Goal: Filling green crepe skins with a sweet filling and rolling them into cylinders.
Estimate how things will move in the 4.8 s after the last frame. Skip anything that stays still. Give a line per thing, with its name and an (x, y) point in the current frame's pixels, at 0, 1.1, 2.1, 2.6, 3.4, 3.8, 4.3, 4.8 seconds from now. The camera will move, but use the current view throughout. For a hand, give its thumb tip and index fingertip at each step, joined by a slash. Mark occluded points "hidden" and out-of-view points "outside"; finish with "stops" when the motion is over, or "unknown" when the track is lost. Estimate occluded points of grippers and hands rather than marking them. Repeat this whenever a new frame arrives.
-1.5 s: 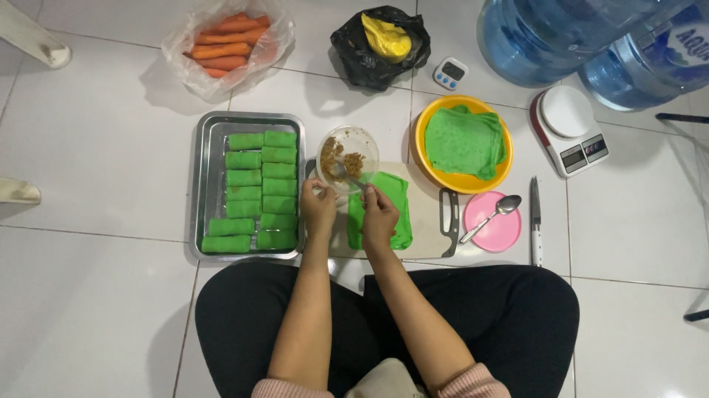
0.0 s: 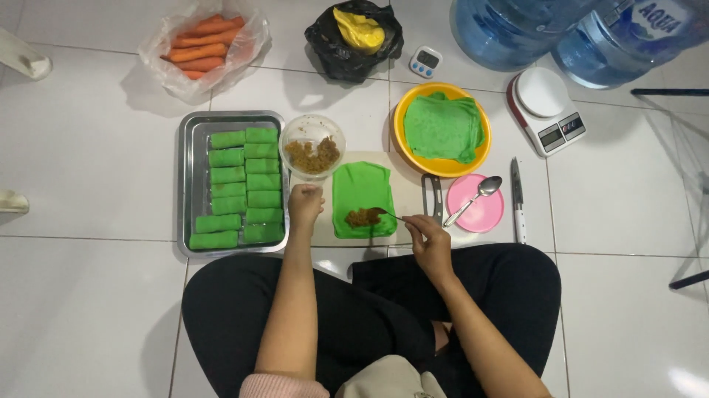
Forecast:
small metal spoon: (391, 216) (393, 218) (382, 215) (375, 219) (368, 215) (374, 216) (375, 226) (370, 224)
left hand: (320, 190)/(314, 189) (322, 212)/(318, 213) stops
right hand: (406, 224)/(401, 220) (409, 224)/(403, 221) (395, 223)/(390, 221) (387, 224)/(381, 224) (382, 223)/(376, 219) (387, 221)/(380, 221) (387, 229)/(383, 229) (382, 227)/(377, 226)

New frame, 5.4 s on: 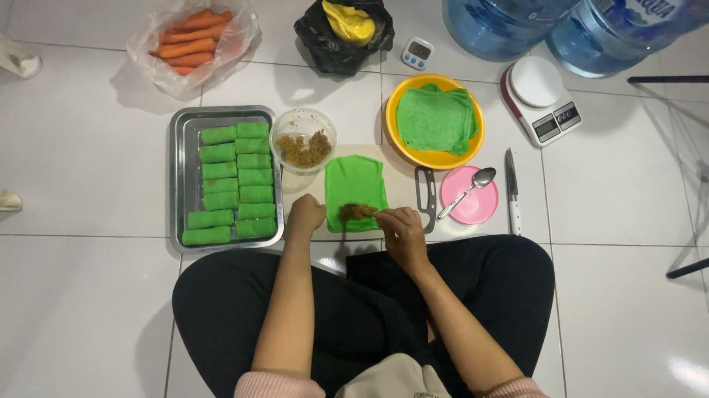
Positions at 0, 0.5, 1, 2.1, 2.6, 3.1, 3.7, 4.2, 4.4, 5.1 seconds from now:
small metal spoon: (370, 212) (379, 212) (394, 207) (384, 197) (331, 149) stops
pale textured green crepe skin: (434, 119) (434, 119) (434, 119) (434, 119) (434, 119) (434, 119) (434, 119) (432, 137) stops
left hand: (320, 206)/(316, 208) (318, 206)/(317, 210) (320, 206)/(317, 209) (321, 205)/(316, 206) (323, 202)/(319, 202) (341, 200)/(341, 195) (415, 168)/(421, 171) (402, 178)/(400, 176) (399, 176)/(400, 176) (398, 152)/(399, 147)
right hand: (379, 216)/(372, 214) (396, 213)/(391, 212) (411, 209)/(406, 208) (405, 204)/(402, 201) (356, 155)/(358, 149) (472, 160)/(473, 159) (443, 182)/(440, 175) (452, 179)/(447, 169) (450, 178)/(444, 170) (423, 163)/(423, 158)

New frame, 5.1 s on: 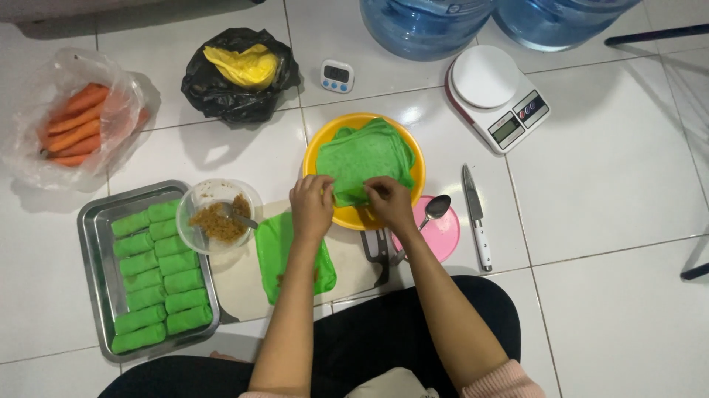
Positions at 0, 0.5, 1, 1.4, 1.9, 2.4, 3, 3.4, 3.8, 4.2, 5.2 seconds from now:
left hand: (332, 189)/(333, 183) (333, 203)/(329, 202) (337, 203)/(342, 198) (336, 197)/(340, 196) (335, 197)/(337, 198) (346, 196)/(342, 193) (335, 205)/(333, 207) (338, 204)/(335, 206) (333, 203)/(330, 206) (345, 191)/(341, 192) (333, 200)/(330, 199)
right hand: (365, 193)/(365, 187) (374, 190)/(374, 181) (376, 198)/(360, 191) (368, 200)/(358, 192) (365, 202)/(356, 195) (350, 203)/(348, 196) (355, 195)/(355, 190) (359, 194)/(355, 187) (366, 195)/(351, 187) (355, 196)/(351, 190) (356, 190)/(356, 187)

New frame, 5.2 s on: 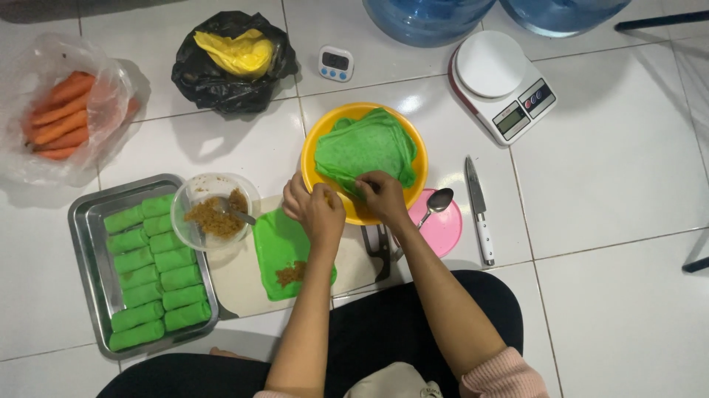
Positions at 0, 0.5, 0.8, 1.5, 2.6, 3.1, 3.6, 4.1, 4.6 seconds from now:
left hand: (333, 195)/(329, 194) (316, 263)/(311, 250) (288, 303)/(281, 288) (276, 283)/(276, 270) (274, 280)/(279, 272) (275, 280)/(284, 275) (272, 286)/(276, 276) (274, 278)/(276, 275) (267, 267)/(268, 261)
right hand: (356, 185)/(357, 182) (351, 208)/(348, 203) (365, 225)/(359, 218) (341, 275)/(334, 266) (322, 261)/(306, 260) (337, 271)/(330, 263) (340, 262)/(327, 258) (346, 262)/(323, 261) (329, 256)/(318, 254)

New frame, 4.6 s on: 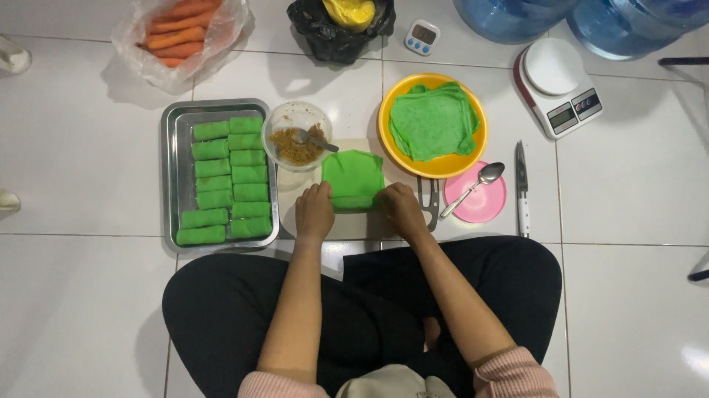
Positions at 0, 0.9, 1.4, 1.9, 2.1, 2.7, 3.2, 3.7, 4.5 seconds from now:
left hand: (325, 203)/(329, 198) (353, 208)/(362, 200) (353, 210)/(360, 198) (359, 217)/(373, 204) (359, 216)/(374, 205) (360, 217)/(372, 206) (363, 215)/(376, 200) (390, 207)/(390, 206) (384, 209)/(384, 203)
right hand: (387, 203)/(378, 198) (385, 199)/(378, 193) (394, 201)/(386, 190) (396, 200)/(396, 196) (396, 199)/(393, 192) (397, 198)/(396, 191) (412, 188)/(414, 184) (438, 172)/(454, 158) (387, 163)/(387, 164)

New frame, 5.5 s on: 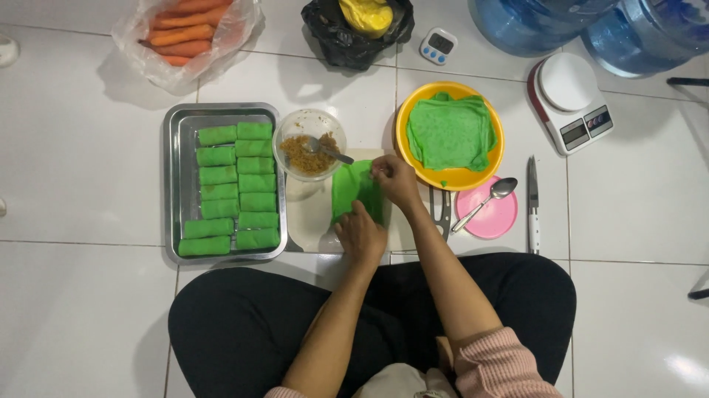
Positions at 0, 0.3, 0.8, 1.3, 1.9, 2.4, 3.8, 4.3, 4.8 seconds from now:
left hand: (372, 225)/(363, 212) (368, 225)/(357, 213) (333, 218)/(327, 215) (340, 218)/(331, 216) (365, 215)/(364, 213) (355, 222)/(358, 213) (348, 214)/(338, 215) (333, 212)/(322, 207) (346, 210)/(346, 208)
right hand: (374, 175)/(372, 168) (390, 221)/(381, 205) (376, 218)/(374, 215) (369, 220)/(369, 213) (371, 219)/(369, 209) (380, 225)/(372, 211) (374, 224)/(373, 214) stops

